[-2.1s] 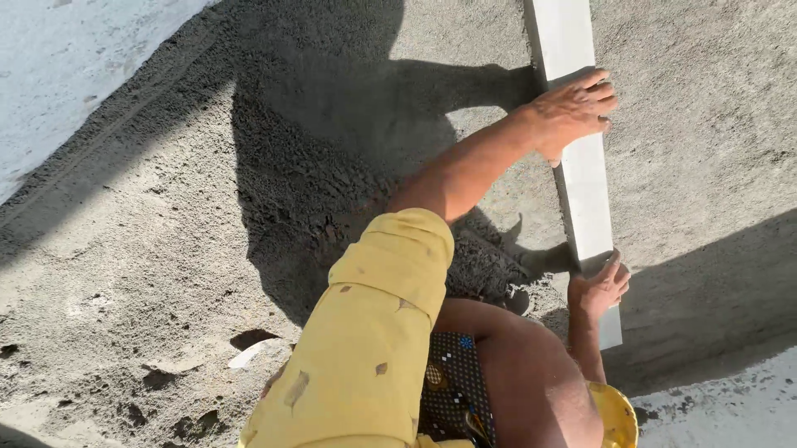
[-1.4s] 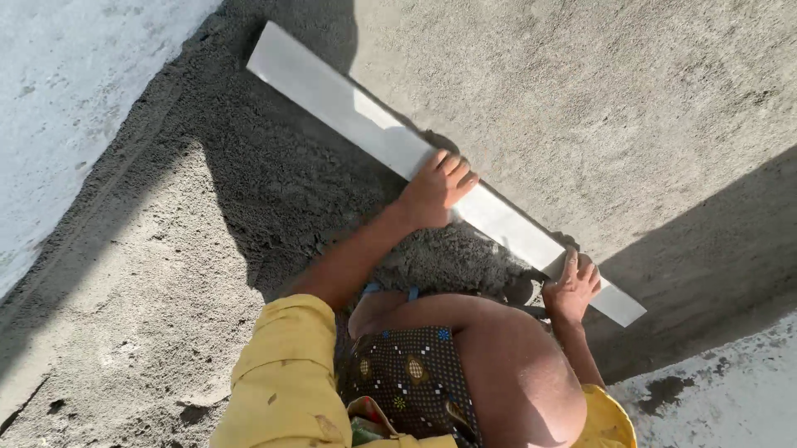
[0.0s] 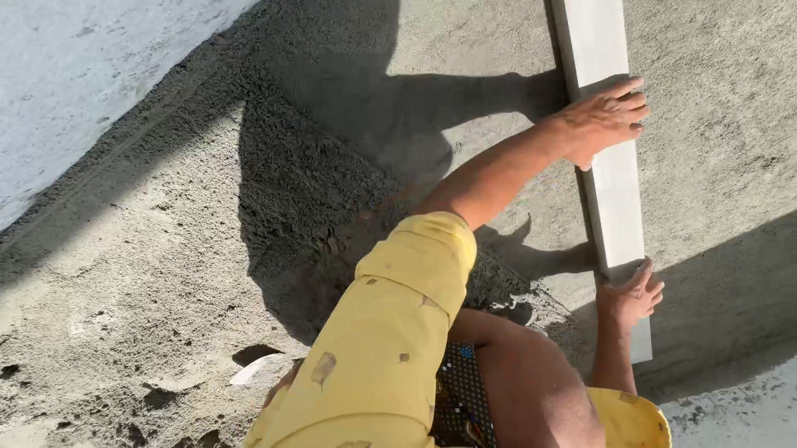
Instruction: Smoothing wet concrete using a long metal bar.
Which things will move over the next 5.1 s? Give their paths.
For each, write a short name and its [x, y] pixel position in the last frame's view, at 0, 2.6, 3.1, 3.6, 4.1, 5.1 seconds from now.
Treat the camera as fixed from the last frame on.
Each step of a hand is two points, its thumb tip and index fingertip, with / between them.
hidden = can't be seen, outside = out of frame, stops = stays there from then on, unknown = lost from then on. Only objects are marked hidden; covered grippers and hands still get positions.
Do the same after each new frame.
long silver metal bar: [604, 112] [604, 134] [560, 183] [528, 220] [563, 275] [522, 278]
left hand: [575, 161]/[621, 126] [585, 143]/[643, 92] unknown

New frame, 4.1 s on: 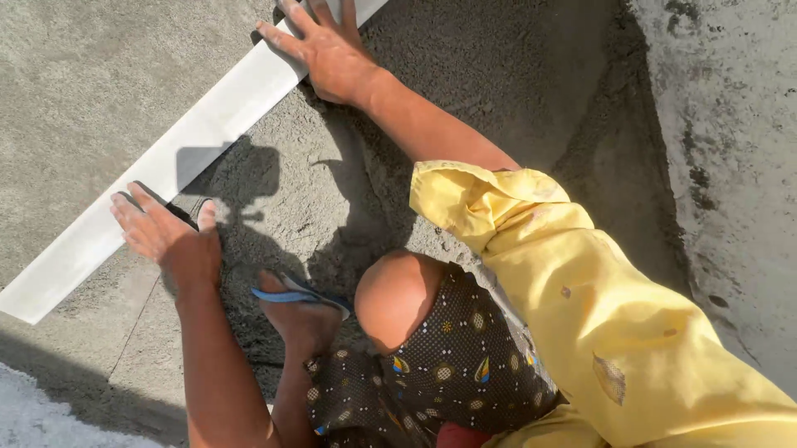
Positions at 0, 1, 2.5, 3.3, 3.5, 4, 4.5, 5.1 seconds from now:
long silver metal bar: [268, 75] [288, 131] [406, 153] [305, 54] [371, 102] [461, 252] [372, 55] [446, 170]
left hand: [215, 204]/[127, 183] [197, 241]/[167, 206] [227, 254]/[222, 204] [194, 210]/[149, 144] [223, 223]/[199, 165] [270, 310]/[290, 258] [198, 215]/[170, 153] [280, 239]/[286, 181]
right hand: [318, 52]/[261, 22] [364, 112]/[318, 85] [453, 145]/[425, 116] [360, 3]/outside [431, 83]/[409, 58] [509, 269]/[489, 239] [401, 49]/[377, 27] [500, 168]/[480, 146]

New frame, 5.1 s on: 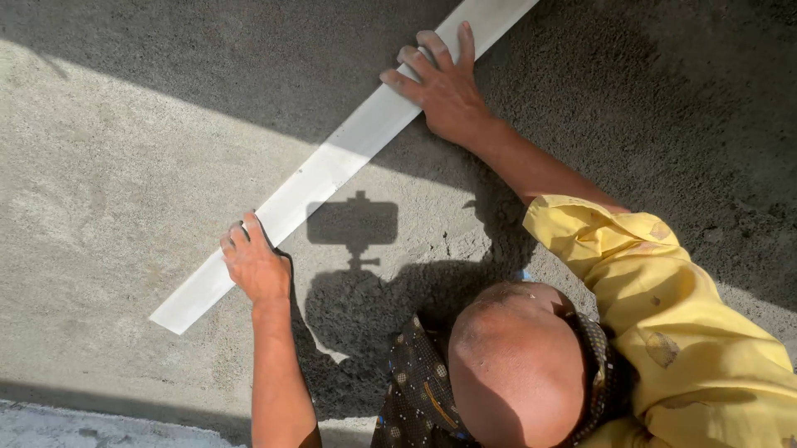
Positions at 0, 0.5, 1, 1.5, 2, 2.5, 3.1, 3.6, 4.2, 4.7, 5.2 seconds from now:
long silver metal bar: [374, 124] [440, 251] [241, 149] [219, 138] [202, 116] [176, 81] [234, 102] [228, 34] [187, 51] [266, 182] [274, 214]
left hand: [277, 261]/[246, 214] [335, 308]/[330, 275] unknown
right hand: [424, 88]/[385, 82] [552, 217]/[513, 190] [336, 112]/[289, 90] [311, 126]/[272, 67] [288, 134]/[247, 77] [294, 63]/outside [281, 115]/[226, 65] [263, 49]/outside [229, 71]/[161, 14] [319, 176]/[277, 128] [329, 207]/[283, 170]

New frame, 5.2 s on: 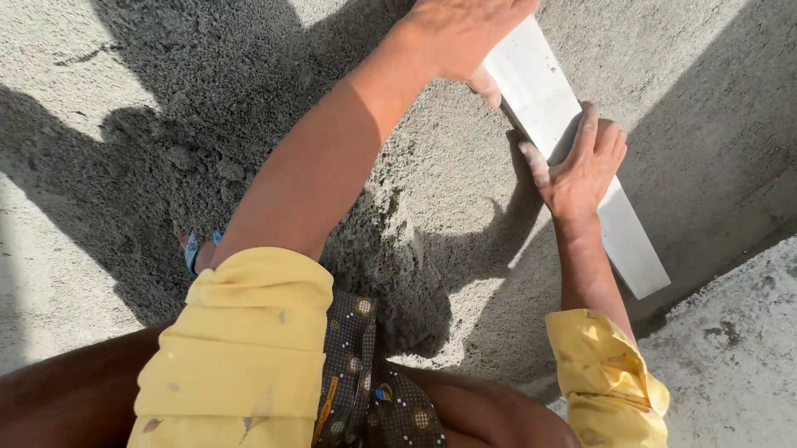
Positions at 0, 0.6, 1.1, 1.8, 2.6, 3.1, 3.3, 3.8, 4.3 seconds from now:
long silver metal bar: [521, 56] [378, 135] [421, 68] [381, 114] outside [300, 145] [309, 227] [419, 29] [347, 130]
left hand: [486, 104]/[543, 6] [393, 158]/[404, 122] [448, 166]/[468, 76] [395, 183]/[392, 98] [433, 61]/outside [332, 208]/[309, 126] [332, 267]/[304, 210] [432, 103]/[449, 30] [393, 179]/[383, 130]
right hand: [519, 150]/[590, 108] [460, 226]/[494, 192] [510, 209]/[550, 162] [444, 224]/[488, 166] [482, 141]/[542, 92] [407, 213]/[431, 164] [420, 259]/[423, 209] [473, 164]/[517, 119] [452, 218]/[488, 168]

